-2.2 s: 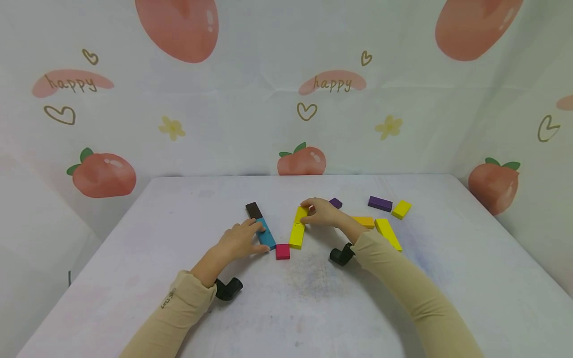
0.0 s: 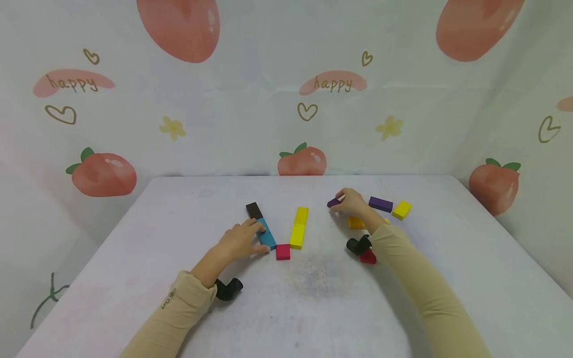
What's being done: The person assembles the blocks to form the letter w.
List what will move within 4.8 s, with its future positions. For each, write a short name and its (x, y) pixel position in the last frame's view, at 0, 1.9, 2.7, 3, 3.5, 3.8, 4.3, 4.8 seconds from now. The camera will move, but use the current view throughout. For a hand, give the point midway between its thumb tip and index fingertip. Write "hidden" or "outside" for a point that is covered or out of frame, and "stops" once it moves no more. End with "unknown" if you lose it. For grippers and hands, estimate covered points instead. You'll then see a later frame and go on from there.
small purple square block: (334, 203) (316, 205) stops
right hand: (332, 204) (313, 206) (311, 206) (311, 206) (316, 202) (327, 201) (347, 214) (353, 221)

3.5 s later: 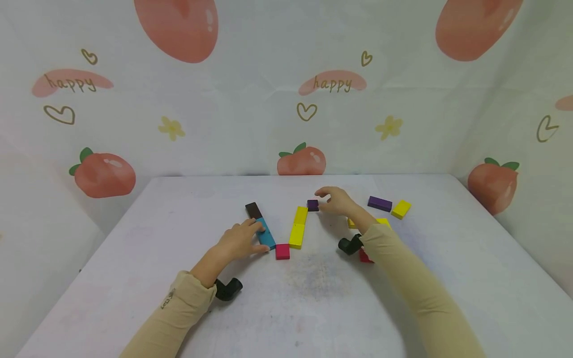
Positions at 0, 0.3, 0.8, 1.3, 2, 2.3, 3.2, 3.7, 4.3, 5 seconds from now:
orange rectangular block: (353, 223) (353, 223) (353, 223) (358, 221) (359, 222) (358, 221) (337, 210) (331, 211) stops
right hand: (316, 202) (326, 201) (347, 214) (352, 220) (354, 224) (353, 223) (333, 211) (326, 210) stops

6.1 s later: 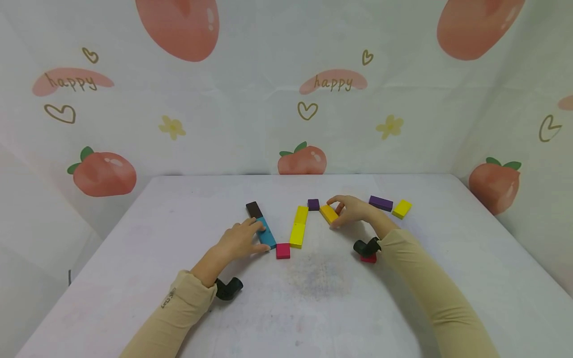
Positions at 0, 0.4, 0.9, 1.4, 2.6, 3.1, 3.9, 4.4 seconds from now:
long purple block: (381, 203) (381, 203) (381, 203) (381, 203) (381, 204) (382, 204) (372, 203) (360, 211)
right hand: (327, 215) (327, 215) (343, 215) (369, 214) (387, 207) (388, 207) (378, 209) (368, 215)

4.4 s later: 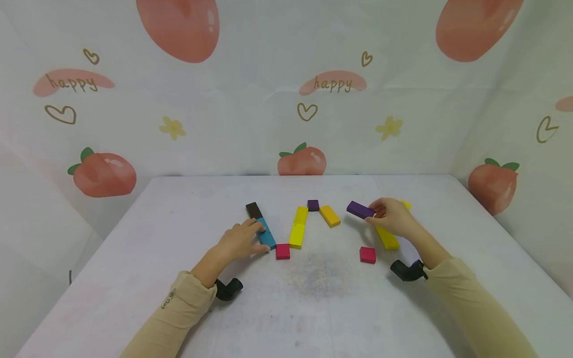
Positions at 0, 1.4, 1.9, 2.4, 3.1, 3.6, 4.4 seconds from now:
long purple block: (360, 211) (348, 229) (348, 234) (345, 233) stops
right hand: (367, 216) (355, 235) (354, 240) (350, 240) (347, 239) (347, 239) (351, 235)

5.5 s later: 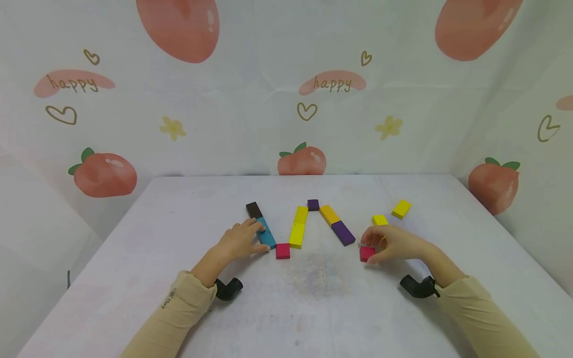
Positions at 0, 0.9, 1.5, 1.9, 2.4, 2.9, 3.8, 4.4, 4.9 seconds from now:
right hand: (365, 255) (363, 252) (360, 248) (360, 248) (368, 240) (381, 231) (381, 233) (372, 227) (370, 228)

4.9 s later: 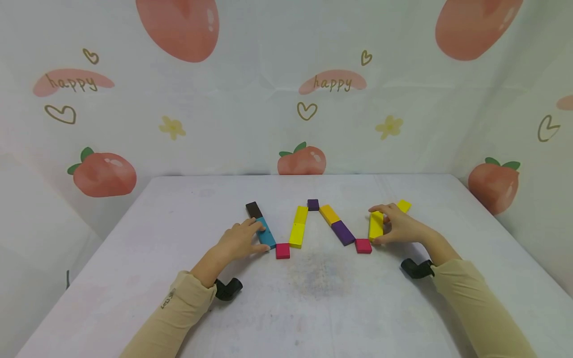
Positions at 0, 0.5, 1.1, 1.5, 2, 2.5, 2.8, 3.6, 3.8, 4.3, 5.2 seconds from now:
right hand: (370, 228) (369, 229) (370, 230) (371, 230) (371, 230) (371, 230) (378, 222) (403, 208) (404, 208) (403, 208) (395, 206)

